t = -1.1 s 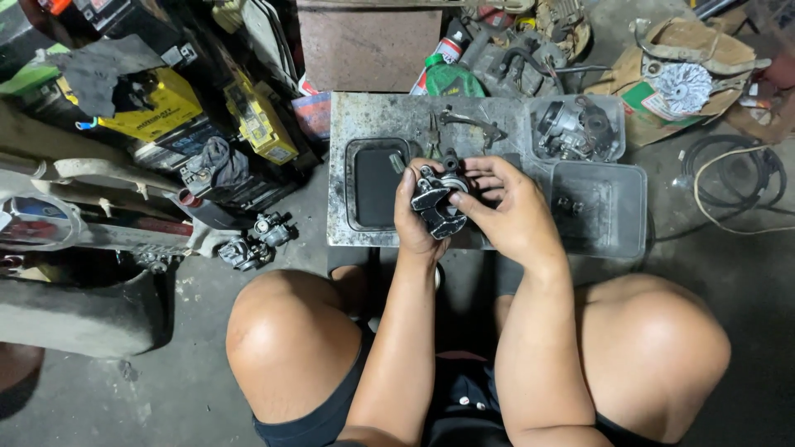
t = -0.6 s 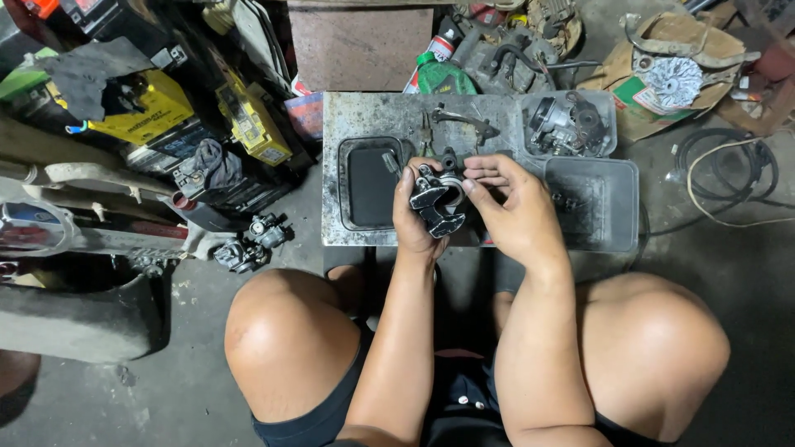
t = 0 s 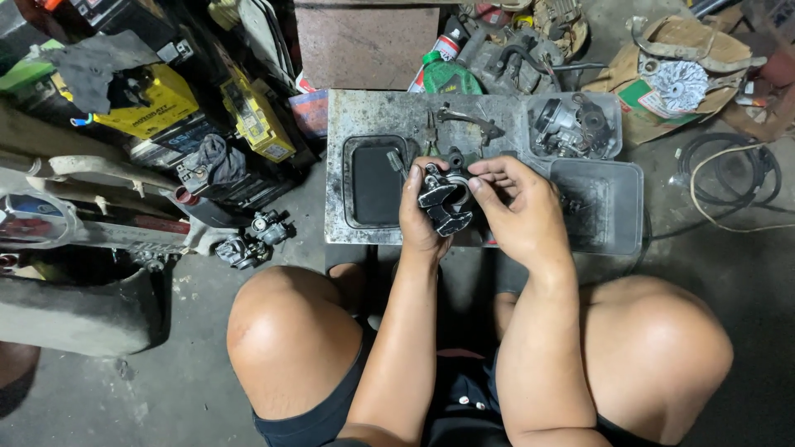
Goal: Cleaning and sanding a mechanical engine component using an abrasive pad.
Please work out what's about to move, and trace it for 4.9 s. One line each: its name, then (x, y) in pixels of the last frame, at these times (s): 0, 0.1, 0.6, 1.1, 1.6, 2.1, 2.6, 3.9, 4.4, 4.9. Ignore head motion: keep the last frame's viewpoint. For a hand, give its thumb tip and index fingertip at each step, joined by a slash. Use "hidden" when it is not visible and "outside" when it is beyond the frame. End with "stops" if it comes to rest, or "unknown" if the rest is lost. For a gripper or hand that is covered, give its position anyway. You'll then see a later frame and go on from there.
black metal brake caliper: (446, 200) (448, 199) (454, 199) (453, 199) (452, 199) (452, 202) (453, 183) (448, 187) (462, 157) (463, 145)
left hand: (412, 167)/(441, 169) (413, 165)/(444, 169) (433, 166)/(461, 168) (404, 160)/(450, 159) (407, 160)/(448, 160) (410, 162)/(446, 167) (413, 167)/(439, 162) (370, 161)/(409, 156) (395, 151)/(428, 167) (406, 162)/(456, 156)
right hand: (472, 184)/(470, 172) (472, 183)/(470, 175) (454, 205)/(461, 184) (450, 201)/(456, 185) (453, 197)/(453, 184) (459, 186)/(457, 189) (472, 178)/(470, 157) (470, 194)/(475, 170) (499, 166)/(491, 155) (494, 157)/(480, 146)

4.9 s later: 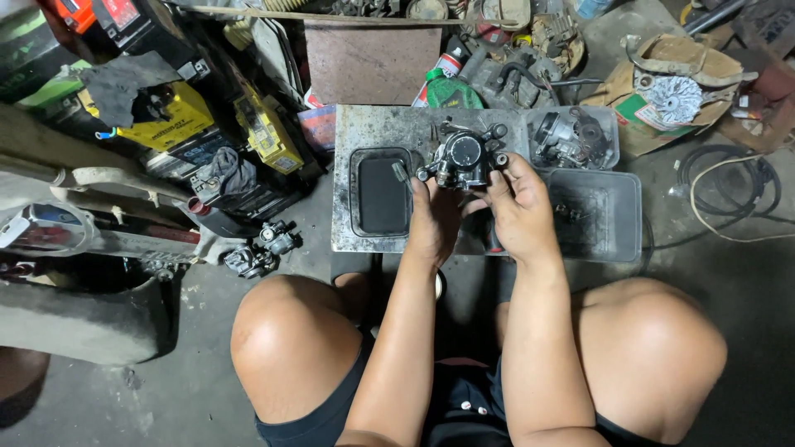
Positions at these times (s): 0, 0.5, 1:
black metal brake caliper: (462, 159) (442, 165) (426, 185)
left hand: (408, 175)/(456, 169) (388, 173)/(441, 163) (378, 183)/(423, 149)
right hand: (492, 170)/(479, 160) (468, 181)/(468, 163) (443, 204)/(447, 186)

